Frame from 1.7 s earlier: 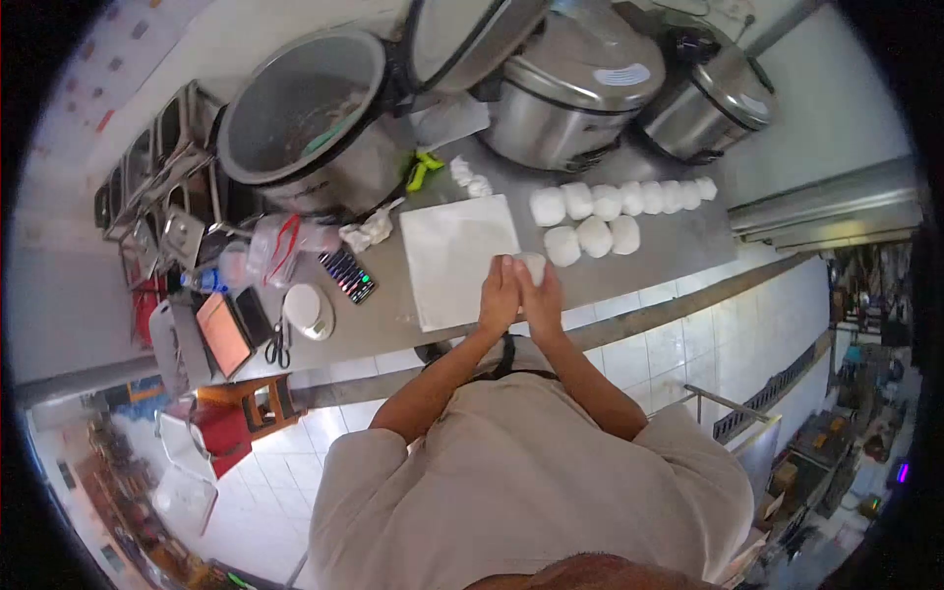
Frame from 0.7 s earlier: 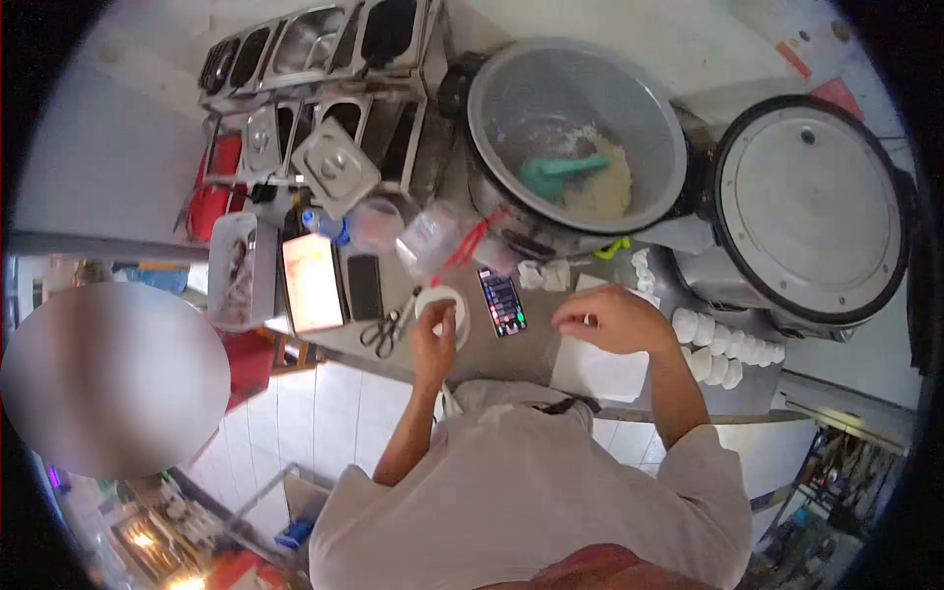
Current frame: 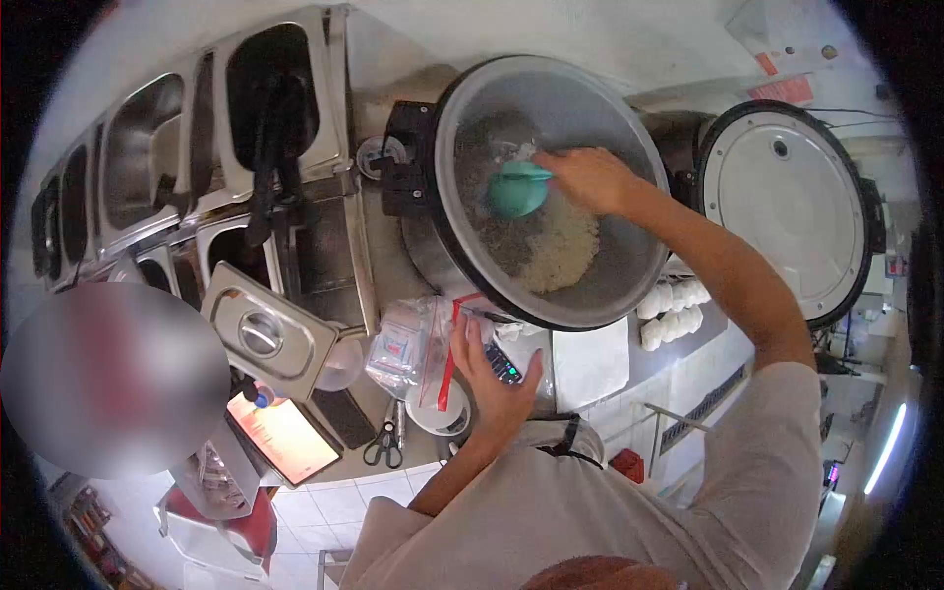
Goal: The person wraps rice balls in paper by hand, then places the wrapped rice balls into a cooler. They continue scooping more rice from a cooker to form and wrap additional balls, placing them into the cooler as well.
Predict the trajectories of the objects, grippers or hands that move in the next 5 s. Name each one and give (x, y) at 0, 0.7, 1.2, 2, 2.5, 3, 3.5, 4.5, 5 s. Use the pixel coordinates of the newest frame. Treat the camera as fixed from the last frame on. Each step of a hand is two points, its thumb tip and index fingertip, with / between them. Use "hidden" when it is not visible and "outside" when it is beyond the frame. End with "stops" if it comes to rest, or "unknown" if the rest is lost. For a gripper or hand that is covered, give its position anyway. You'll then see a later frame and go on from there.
teal rice scoop: (516, 189) (555, 278) (534, 283) (575, 239) (620, 344) (581, 347) (653, 299) (569, 235) (569, 235)
white paper rice wrapper: (590, 363) (590, 363) (590, 363) (590, 363) (590, 363) (590, 363) (590, 363) (590, 363) (605, 350)
portion of white rice: hidden hidden (541, 297) (581, 249) (628, 352) (612, 349) (599, 347) stops
left hand: (534, 354)/(470, 321) (548, 334)/(485, 310) (548, 335)/(487, 309) (553, 348)/(500, 327) (580, 399)/(573, 368) (579, 399)/(576, 349) (587, 401)/(588, 392) (577, 399)/(579, 392) (592, 398)/(591, 388)
right hand: (566, 191)/(558, 177) (592, 260)/(597, 250) (574, 277)/(573, 267) (644, 269)/(658, 288) (650, 369)/(642, 372) (613, 383)/(618, 366) (709, 374)/(729, 358) (648, 386)/(646, 377) (641, 383)/(638, 374)

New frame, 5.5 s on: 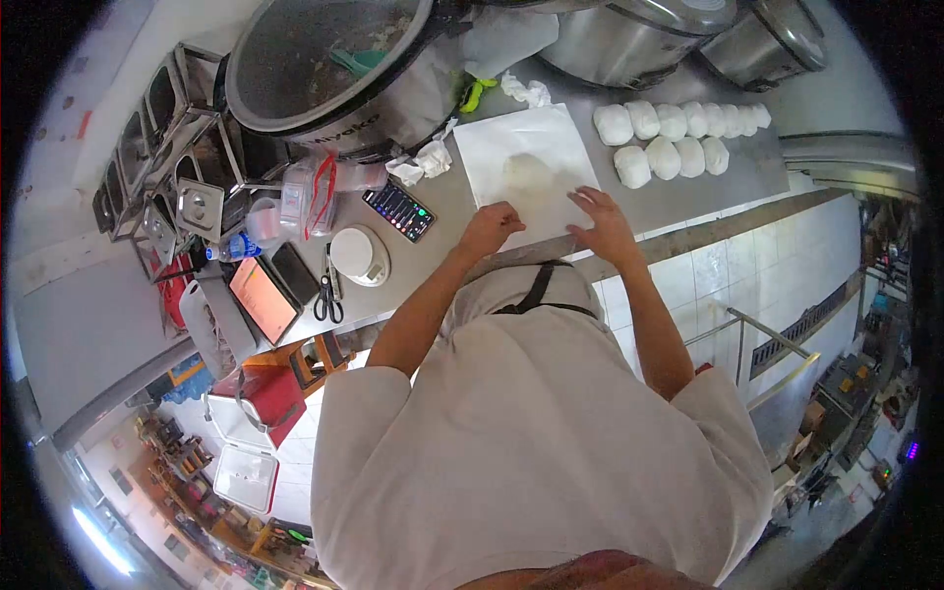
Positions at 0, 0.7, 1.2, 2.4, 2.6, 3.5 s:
left hand: (522, 225)/(515, 222) (489, 197)/(488, 209) (496, 190)/(479, 187) (523, 200)/(524, 178) (501, 208)/(504, 188) (510, 186)/(508, 173)
right hand: (576, 220)/(575, 197) (547, 231)/(537, 205) (528, 222)/(526, 179) (560, 189)/(544, 162) (564, 183)/(551, 164) (560, 177)/(559, 177)

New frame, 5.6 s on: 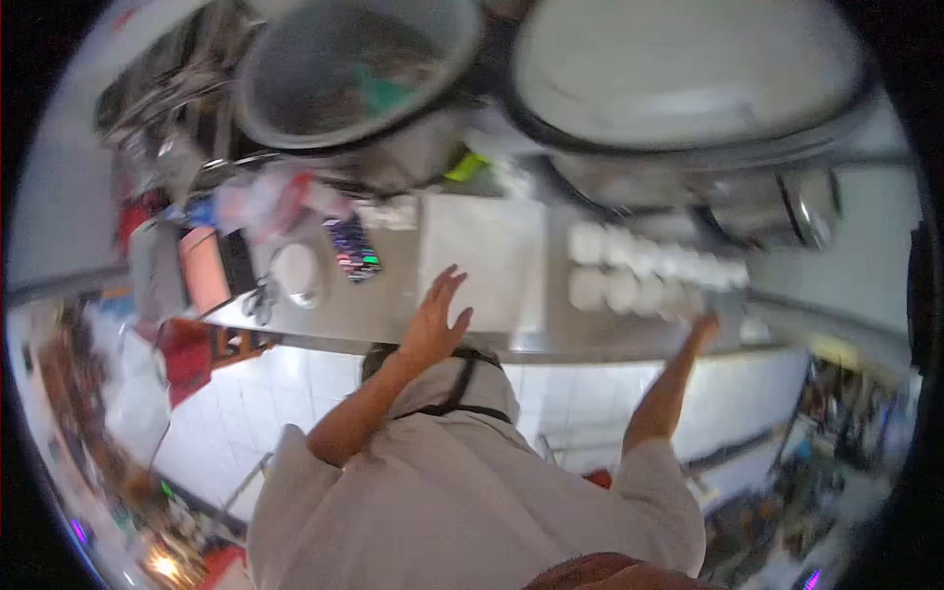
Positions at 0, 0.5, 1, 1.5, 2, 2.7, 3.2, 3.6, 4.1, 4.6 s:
teal rice scoop: (383, 94) (383, 94) (403, 105) (391, 105) (414, 108) (363, 145) (350, 138) (337, 137) (317, 89) (432, 231)
portion of white rice: hidden hidden hidden hidden hidden hidden hidden (315, 142) (300, 87) (406, 224)
left hand: (466, 314)/(461, 276) (251, 247)/(245, 228) (270, 194)/(259, 168) (287, 180)/(252, 148) (331, 170)/(265, 144) unknown
right hand: (703, 310)/(709, 309) (303, 49)/(304, 42) (368, 76)/(373, 55) (374, 65)/(380, 53) (412, 82)/(419, 81) (369, 122)/(375, 117) (361, 115)/(369, 112) (345, 125)/(355, 118) (334, 65)/(354, 70) (435, 274)/(422, 279)

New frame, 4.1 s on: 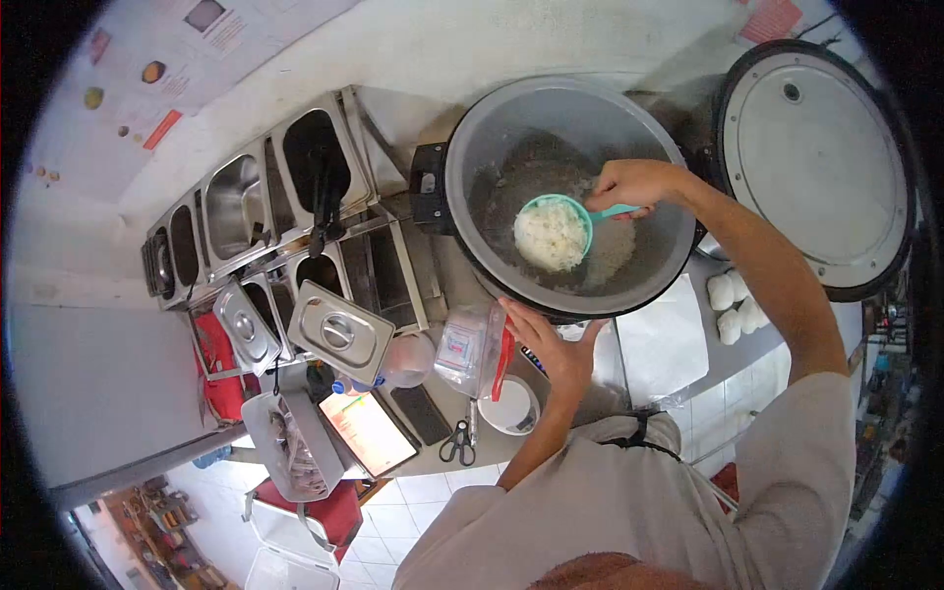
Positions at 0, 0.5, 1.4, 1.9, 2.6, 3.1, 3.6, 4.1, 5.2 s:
teal rice scoop: (555, 232) (682, 338) (669, 341) (677, 221) (659, 232) stops
portion of white rice: (550, 235) (686, 345) (682, 348) (681, 349) (681, 349) (681, 349) (681, 349) hidden hidden
left hand: (602, 317)/(508, 302) (626, 393)/(624, 367) (661, 394)/(657, 382) (662, 390)/(661, 383) (660, 386)/(661, 381) (674, 394)/(666, 390) (660, 374)/(649, 370) (648, 370)/(647, 380) (666, 346)/(654, 320)
right hand: (590, 210)/(622, 219) (709, 372)/(692, 378) (702, 365)/(702, 347) (704, 262)/(706, 234) (716, 376)/(713, 364) (719, 384)/(716, 373) (697, 335)/(699, 330) (729, 333)/(732, 329) (678, 383)/(679, 360)

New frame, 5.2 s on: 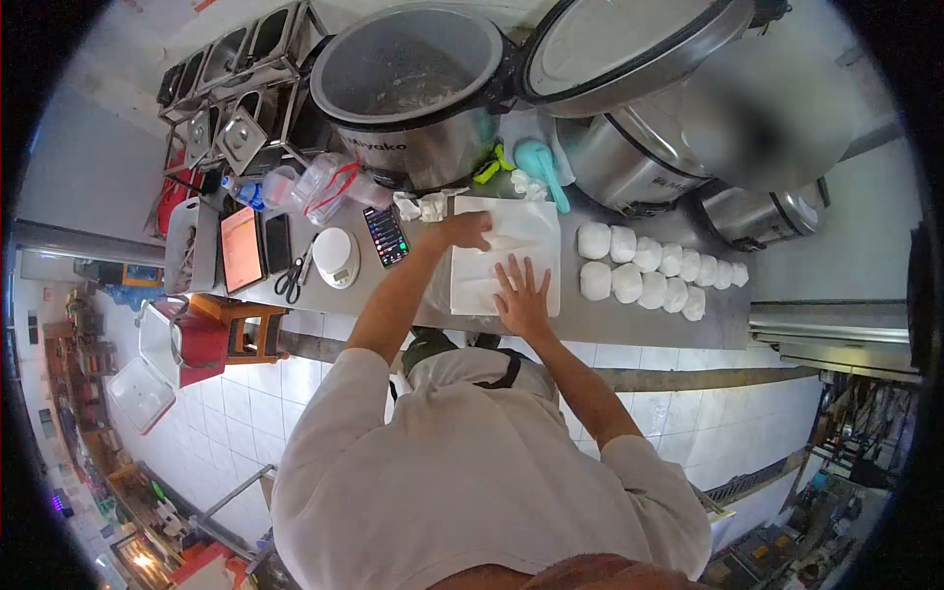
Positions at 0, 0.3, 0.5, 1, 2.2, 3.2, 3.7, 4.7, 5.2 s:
teal rice scoop: (534, 158) (534, 158) (534, 158) (534, 158) (534, 158) (534, 158) (534, 158) (547, 179) (428, 90)
white paper rice wrapper: (506, 254) (507, 254) (506, 253) (502, 259) (525, 293) (706, 308) (706, 293) hidden hidden
left hand: (491, 249)/(492, 225) (495, 257)/(509, 239) (487, 266)/(501, 246) (473, 266)/(475, 254) (512, 299)/(513, 286) (579, 307)/(577, 278) (423, 272)/(413, 254) (329, 174)/(325, 153) (377, 156)/(329, 128)
right hand: (499, 298)/(499, 265) (499, 297)/(502, 265) (505, 289)/(501, 254) (528, 272)/(529, 255) (542, 262)/(531, 274) (699, 309)/(708, 308) (698, 268)/(704, 266) (547, 205)/(565, 207) (442, 81)/(447, 81)

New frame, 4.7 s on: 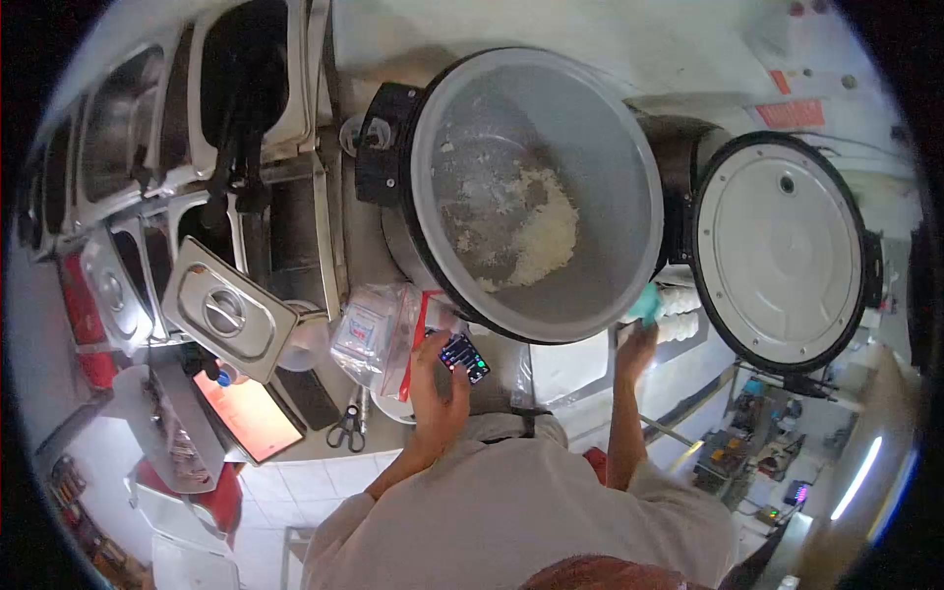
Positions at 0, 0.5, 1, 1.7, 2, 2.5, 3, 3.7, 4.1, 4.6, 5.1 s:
teal rice scoop: (640, 302) (546, 206) (544, 245) (525, 255) (527, 277) (523, 276) (649, 312) (581, 352) (600, 331) (608, 254) (608, 254)
portion of white rice: hidden hidden hidden (516, 284) (527, 296) (524, 294) (650, 318) (598, 347) (584, 354) stops
left hand: (461, 369)/(442, 337) (536, 344)/(449, 304) (535, 336)/(445, 304) (534, 335)/(447, 305) (532, 334)/(444, 304) (516, 334)/(447, 303) (521, 396)/(502, 368) (549, 396)/(551, 348) (551, 390)/(551, 357) (556, 390)/(560, 382) (568, 390)/(563, 386)
right hand: (637, 325)/(645, 319) (580, 208)/(580, 203) (580, 227)/(577, 220) (571, 257)/(563, 246) (573, 272)/(565, 260) (576, 281)/(569, 266) (670, 342)/(652, 358) (594, 372)/(600, 357) (614, 352)/(625, 335) (619, 345)/(620, 331) (617, 385)/(617, 374)

